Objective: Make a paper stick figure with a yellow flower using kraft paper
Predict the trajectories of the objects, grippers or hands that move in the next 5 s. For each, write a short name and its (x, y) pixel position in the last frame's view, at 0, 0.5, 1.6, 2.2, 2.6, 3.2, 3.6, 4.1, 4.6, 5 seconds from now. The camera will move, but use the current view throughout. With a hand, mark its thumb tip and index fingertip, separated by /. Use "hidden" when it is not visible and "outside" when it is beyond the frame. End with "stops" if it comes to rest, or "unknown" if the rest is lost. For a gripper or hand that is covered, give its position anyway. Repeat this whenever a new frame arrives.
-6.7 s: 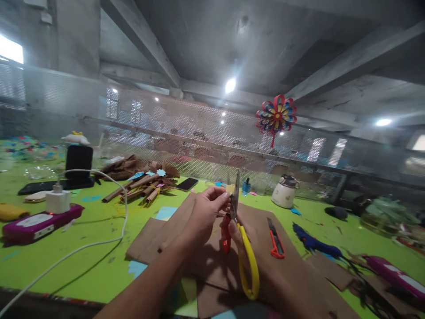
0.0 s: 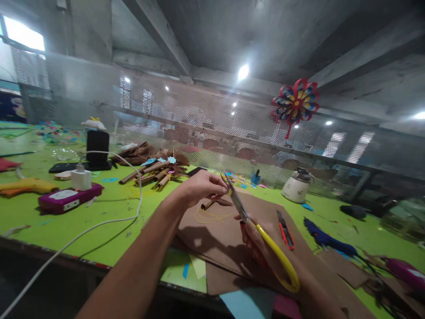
yellow and red handled scissors: (256, 233) (264, 224) (264, 233) stops
small yellow paper flower: (228, 186) (230, 189) (235, 193) (248, 199) (246, 195) (248, 195) (250, 203) (247, 203) (248, 200) (247, 204)
left hand: (229, 194)/(228, 194) (232, 191)/(229, 193) (238, 198)/(233, 197) (250, 198)/(246, 205) (245, 198)/(245, 203) (248, 198)/(246, 204) (252, 204)/(247, 209) (249, 199)/(247, 207) stops
right hand: (245, 220)/(234, 220) (249, 213)/(249, 210) (237, 194)/(235, 197) (249, 202)/(247, 193) (250, 201)/(248, 193) (254, 200)/(248, 203) (254, 197)/(247, 205) (252, 203)/(250, 208) stops

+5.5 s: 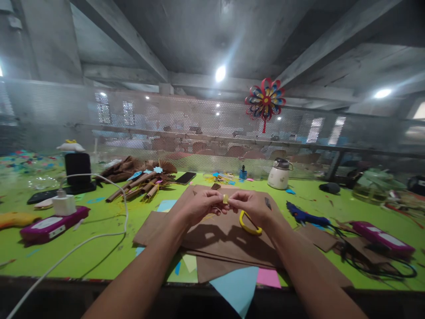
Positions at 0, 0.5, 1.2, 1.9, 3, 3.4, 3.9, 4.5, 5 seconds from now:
left hand: (227, 199)/(226, 205) (228, 200)/(228, 204) (225, 196)/(223, 198) (226, 196)/(223, 203) (223, 199)/(227, 202) (225, 201)/(229, 201) (228, 194)/(231, 196) (230, 203)/(228, 201) (225, 195)/(227, 200)
right hand: (229, 202)/(228, 206) (229, 192)/(230, 202) (228, 200)/(227, 203) (225, 201)/(229, 207) (225, 201)/(232, 208) (224, 201)/(231, 209) (228, 198)/(228, 203) (232, 193)/(234, 199) (228, 197)/(230, 202)

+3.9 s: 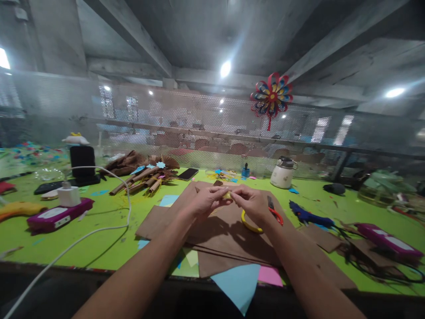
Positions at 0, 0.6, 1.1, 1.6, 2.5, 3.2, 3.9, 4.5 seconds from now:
small yellow paper flower: (228, 195) (230, 194) (229, 193) (226, 199) (227, 198) (184, 165) (186, 190) (188, 190)
left hand: (231, 191)/(234, 193) (233, 200)/(231, 198) (228, 192)/(229, 196) (230, 196)/(223, 199) (228, 198)/(224, 201) (186, 161)/(185, 161) (189, 190)/(189, 180) (194, 192)/(192, 180)
right hand: (231, 194)/(231, 200) (235, 190)/(237, 196) (231, 194)/(233, 199) (229, 199)/(233, 203) (226, 200)/(230, 206) (229, 198)/(231, 207) (233, 196)/(234, 204) (243, 179)/(245, 186)

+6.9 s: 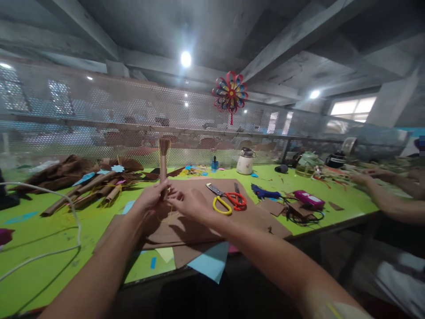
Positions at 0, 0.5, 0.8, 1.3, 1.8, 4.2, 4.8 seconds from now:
rolled kraft paper stick figure: (163, 170) (172, 171) (172, 171) (178, 171) (184, 174) hidden (188, 172)
blue hot glue gun: (265, 193) (259, 193) (258, 183) (203, 177) (201, 179) (215, 175) (212, 177)
left hand: (171, 182)/(171, 186) (178, 184)/(176, 187) (179, 185)/(177, 188) (184, 187)/(184, 186) (189, 190)/(188, 190) unknown
right hand: (172, 198)/(179, 201) (268, 198)/(265, 197) (263, 188)/(262, 187) (213, 176)/(209, 190) (208, 177)/(206, 194) (225, 174)/(216, 180) unknown

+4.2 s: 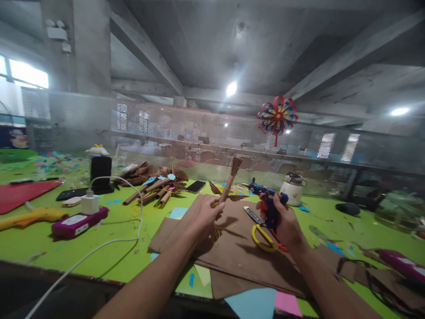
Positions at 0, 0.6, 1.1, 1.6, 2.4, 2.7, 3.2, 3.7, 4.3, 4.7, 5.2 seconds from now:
blue hot glue gun: (269, 198) (263, 199) (259, 200) stops

